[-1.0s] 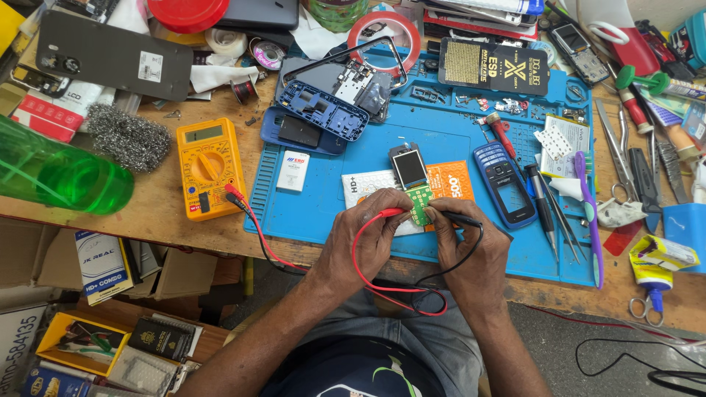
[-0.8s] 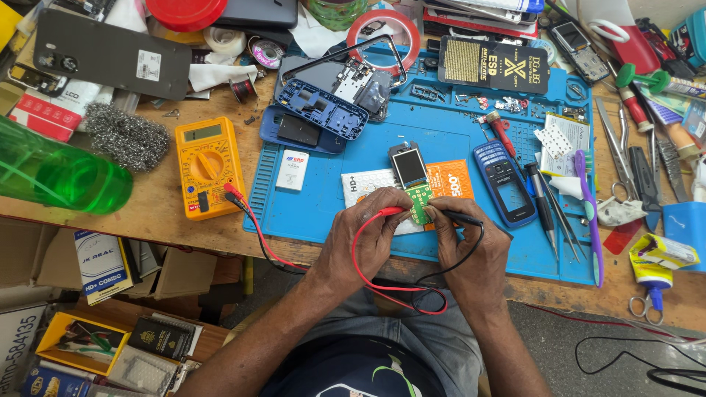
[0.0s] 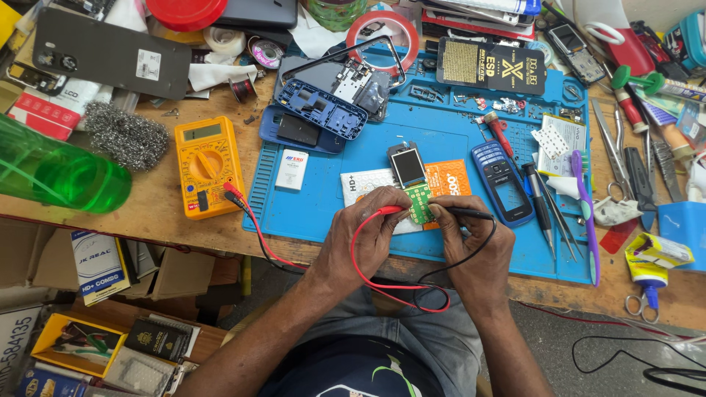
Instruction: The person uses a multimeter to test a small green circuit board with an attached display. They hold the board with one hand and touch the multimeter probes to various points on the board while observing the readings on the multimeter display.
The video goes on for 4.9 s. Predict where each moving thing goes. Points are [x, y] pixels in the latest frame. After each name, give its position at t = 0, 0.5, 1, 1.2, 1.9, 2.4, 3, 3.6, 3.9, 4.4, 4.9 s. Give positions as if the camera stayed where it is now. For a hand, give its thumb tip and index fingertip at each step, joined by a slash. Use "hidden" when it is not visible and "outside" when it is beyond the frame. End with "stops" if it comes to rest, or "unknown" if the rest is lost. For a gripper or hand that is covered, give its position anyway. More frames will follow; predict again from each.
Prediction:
black multimeter probe: [464, 212] [457, 216] [467, 207] [467, 209] [467, 209] [480, 205] [469, 210] [463, 212] [474, 209] [469, 218] [467, 216]
right hand: [433, 208]/[437, 203] [430, 210]/[437, 202] [434, 205]/[438, 200] [434, 206]/[439, 200] [433, 206]/[438, 200] [448, 199]/[449, 195] [439, 203]/[445, 199] [435, 206]/[442, 201] [441, 204]/[445, 199] [434, 212]/[438, 205] [434, 212]/[436, 205]

